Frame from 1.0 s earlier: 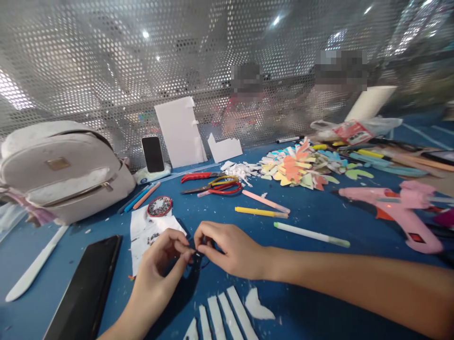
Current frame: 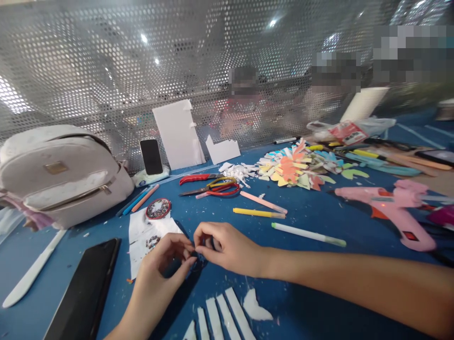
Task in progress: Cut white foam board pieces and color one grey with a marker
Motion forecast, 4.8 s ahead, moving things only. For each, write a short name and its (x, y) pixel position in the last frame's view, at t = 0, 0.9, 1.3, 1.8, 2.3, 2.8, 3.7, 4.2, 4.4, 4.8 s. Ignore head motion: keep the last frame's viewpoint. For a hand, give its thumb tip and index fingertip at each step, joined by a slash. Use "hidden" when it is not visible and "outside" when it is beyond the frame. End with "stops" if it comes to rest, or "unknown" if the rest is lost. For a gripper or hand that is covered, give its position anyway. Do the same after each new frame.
thin black cord with beads: (197, 257) (198, 259) (201, 261) (200, 258) (197, 261) (197, 258) (195, 264) (194, 265) (193, 267) (195, 260)
left hand: (191, 255)/(191, 247) (182, 254)/(194, 250) (189, 253)/(189, 256) (185, 251)/(191, 256) (192, 247)/(189, 264) (188, 256)/(191, 257) (201, 254)/(191, 278) (200, 255)/(190, 280) (200, 256)/(190, 279) (198, 248)/(193, 268)
right hand: (199, 249)/(199, 250) (195, 254)/(198, 251) (195, 249)/(198, 247) (195, 251)/(198, 249) (199, 256)/(199, 253) (197, 254)/(198, 251) (199, 260)/(199, 260) (199, 262)/(196, 263) (200, 263)/(196, 264) (198, 256)/(199, 255)

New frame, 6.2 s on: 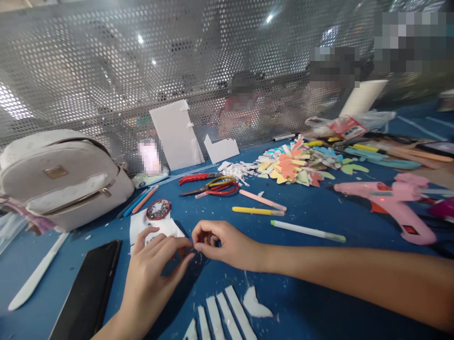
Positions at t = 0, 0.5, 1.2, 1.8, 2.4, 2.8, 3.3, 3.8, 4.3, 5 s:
thin black cord with beads: (197, 256) (195, 255) (191, 264) (194, 260) (201, 263) (195, 255) (197, 256) (197, 254) (198, 256) (198, 259)
left hand: (187, 249)/(191, 248) (186, 248)/(191, 254) (198, 251)/(192, 268) (194, 250)/(188, 267) (187, 252)/(189, 250) (182, 245)/(192, 249) (181, 244)/(190, 247) (181, 244)/(193, 248) (188, 246)/(194, 256) (187, 250)/(194, 254)
right hand: (196, 246)/(196, 247) (196, 251)/(196, 251) (198, 261)/(194, 262) (198, 256)/(197, 256) (195, 247)/(197, 247) (196, 245)/(197, 246) (194, 245)/(196, 247) (194, 244)/(197, 246) (196, 244)/(197, 245) (197, 247)/(197, 249)

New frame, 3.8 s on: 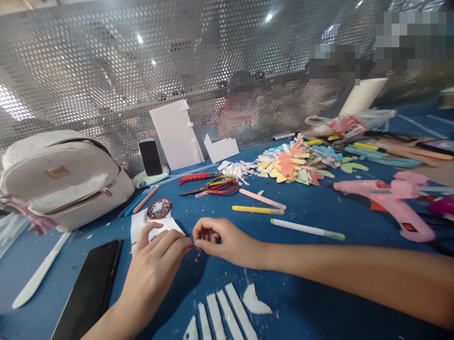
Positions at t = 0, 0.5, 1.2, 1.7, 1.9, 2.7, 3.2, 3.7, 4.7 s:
left hand: (182, 242)/(193, 246) (188, 244)/(194, 254) (188, 248)/(195, 252) (191, 247)/(195, 248) (188, 243)/(190, 246) (185, 243)/(190, 248) (188, 243)/(192, 246) (186, 243)/(193, 244) (194, 245)/(195, 255)

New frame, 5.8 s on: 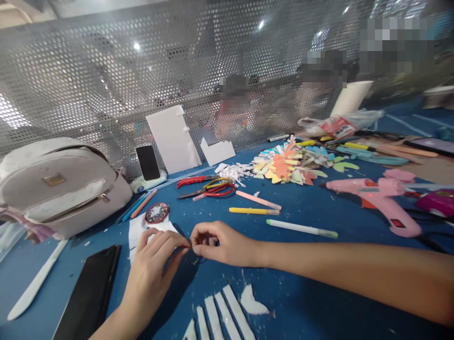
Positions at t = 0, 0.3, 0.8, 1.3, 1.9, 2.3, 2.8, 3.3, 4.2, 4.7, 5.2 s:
pink hot glue gun: (379, 196) (379, 196) (379, 196) (379, 196) (379, 196) (379, 196) (379, 196) (379, 196) (379, 196) (379, 197) (368, 190)
left hand: (183, 244)/(189, 249) (184, 245)/(189, 248) (184, 246)/(187, 249) (188, 245)/(188, 251) (184, 252)/(190, 253) (184, 252)/(193, 252) (187, 251)/(190, 254) (187, 249)/(189, 255) (184, 252)/(186, 261) stops
right hand: (195, 251)/(195, 251) (195, 252)/(196, 253) (195, 252)/(195, 254) (195, 253)/(195, 255) (195, 254)/(195, 253) (193, 253)/(195, 252) (196, 253)/(195, 253) (194, 251)/(194, 251) (266, 227)/(262, 232) (380, 215)/(386, 211) (350, 204)/(345, 206)

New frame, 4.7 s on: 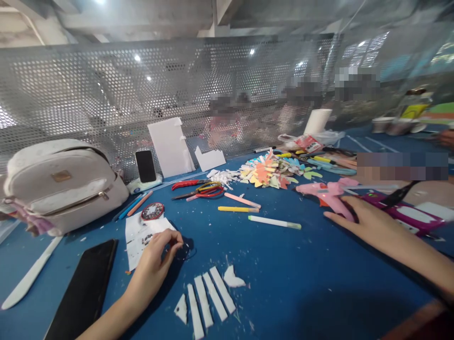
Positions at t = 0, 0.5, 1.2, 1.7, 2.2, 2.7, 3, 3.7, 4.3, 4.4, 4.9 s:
thin black cord with beads: (187, 250) (186, 244) (187, 242) (185, 242) (184, 241) (177, 243) (178, 239) (180, 238) (179, 242) (178, 240) (172, 254)
pink hot glue gun: (328, 195) (318, 189) (222, 212) (286, 188) (291, 197) stops
left hand: (180, 240)/(181, 247) (179, 238)/(180, 246) (179, 237)/(182, 244) (179, 236)/(181, 243) (178, 235)/(179, 241) (173, 234)/(175, 239) (172, 232)/(174, 236) (174, 233)/(176, 233) (177, 235)/(179, 239) (176, 234)/(177, 239) (155, 231)/(155, 240)
right hand: (329, 210)/(335, 207) (308, 200)/(307, 203) (221, 219)/(226, 234) (280, 197)/(285, 204) unknown

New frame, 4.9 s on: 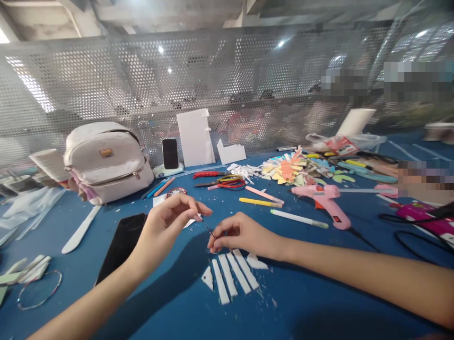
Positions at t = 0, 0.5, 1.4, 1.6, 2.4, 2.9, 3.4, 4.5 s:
thin black cord with beads: (209, 230) (206, 238) (196, 250) (195, 252) (202, 243) (209, 240) (209, 239) (204, 238)
left hand: (198, 206)/(196, 215) (209, 220)/(200, 231) (201, 242)/(195, 249) (202, 245)/(196, 250) (208, 223)/(200, 231) (214, 220)/(206, 229) (212, 215)/(205, 226) (210, 214)/(201, 222)
right hand: (210, 244)/(209, 250) (206, 268)/(200, 272) (201, 279)/(195, 282) (201, 286)/(197, 276) (221, 292)/(210, 268) (218, 290)/(209, 258) (212, 261)/(214, 255) (205, 270)/(206, 270)

